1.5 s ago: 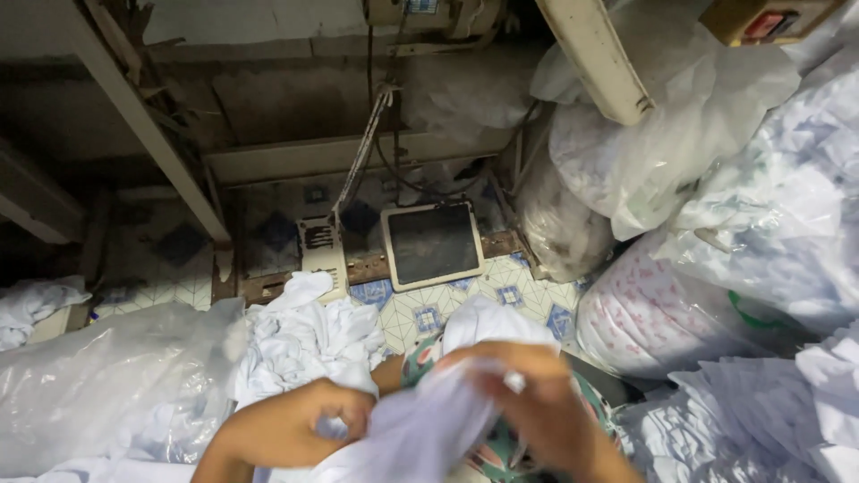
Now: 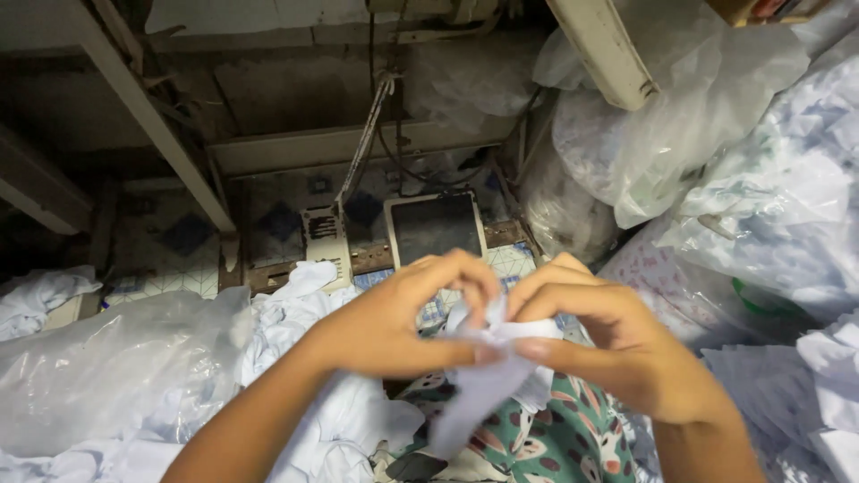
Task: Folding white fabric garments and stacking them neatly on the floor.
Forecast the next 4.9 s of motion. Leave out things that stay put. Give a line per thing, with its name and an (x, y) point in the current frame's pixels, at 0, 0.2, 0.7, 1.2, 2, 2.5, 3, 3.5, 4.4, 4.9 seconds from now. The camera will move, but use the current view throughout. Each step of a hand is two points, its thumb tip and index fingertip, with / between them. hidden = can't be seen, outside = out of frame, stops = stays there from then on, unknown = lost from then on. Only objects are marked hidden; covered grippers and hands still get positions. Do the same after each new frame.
small white pants: (486, 369) (510, 374) (615, 380) (561, 256) (496, 340) (496, 340) (496, 340) (496, 340) (496, 340) hidden
small white pants: hidden hidden hidden hidden (325, 306) (301, 306) (445, 357) (497, 376) (523, 266) (495, 332)
left hand: (481, 360)/(491, 302) (475, 347)/(463, 332) (487, 309)/(492, 298) (511, 149)/(514, 138) (334, 328)/(327, 300) (296, 300)/(302, 291) (421, 348)/(433, 254) (444, 357)/(438, 366) (467, 284)/(470, 274) (341, 327)/(307, 286)
right hand: (525, 355)/(520, 352) (622, 345)/(603, 350) outside/(819, 427) (719, 201)/(724, 175) (595, 409)/(591, 399) (590, 370)/(583, 360) (445, 343)/(436, 269) (605, 433)/(600, 398) (588, 318)/(600, 311) (573, 386)/(576, 372)

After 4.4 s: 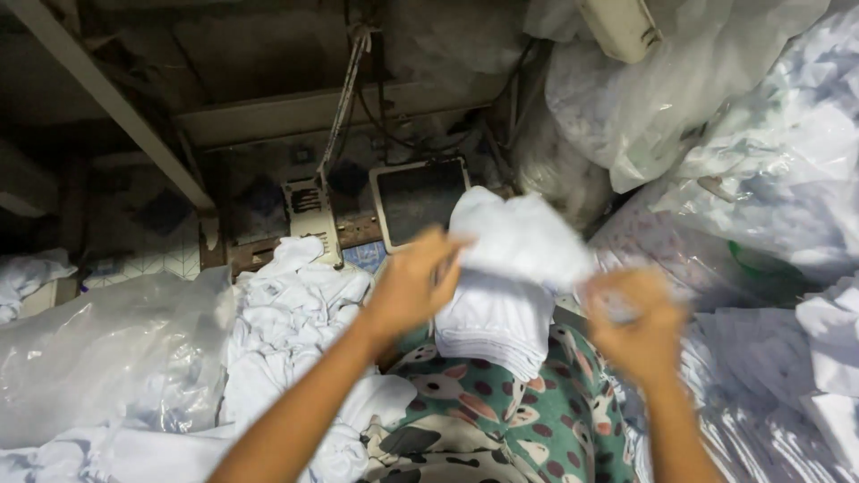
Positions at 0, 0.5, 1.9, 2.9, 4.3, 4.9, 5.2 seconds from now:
small white pants: (521, 241) (492, 310) hidden hidden hidden hidden hidden
small white pants: hidden (324, 294) (443, 323) (546, 238) (481, 307) stops
small white pants: hidden hidden hidden hidden (300, 295) (251, 381) (425, 293)
left hand: (463, 261)/(466, 250) (336, 306)/(300, 264) (315, 241)/(281, 204) (453, 137)/(435, 120) (279, 288)/(271, 294) (276, 279)/(220, 198) (440, 310)/(442, 254)
right hand: (588, 296)/(601, 288) (571, 363)/(574, 350) (514, 291)/(518, 236) (686, 166)/(697, 159) (586, 346)/(581, 335) (375, 457)/(382, 355) (478, 339)/(486, 312)

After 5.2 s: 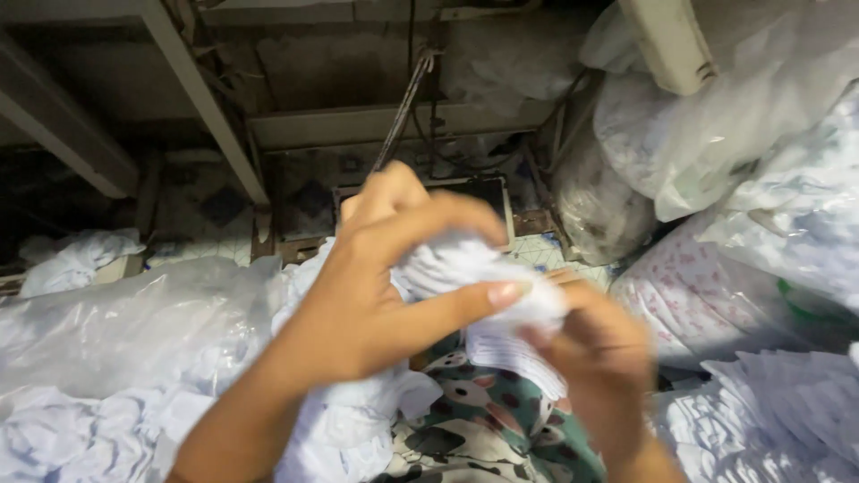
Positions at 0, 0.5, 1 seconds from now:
small white pants: (476, 284) (542, 373) (620, 332)
left hand: (499, 295)/(501, 246) (471, 398)/(450, 351) (539, 260)/(536, 219)
right hand: (520, 336)/(529, 310) (680, 391)/(652, 403) (826, 366)/(838, 324)

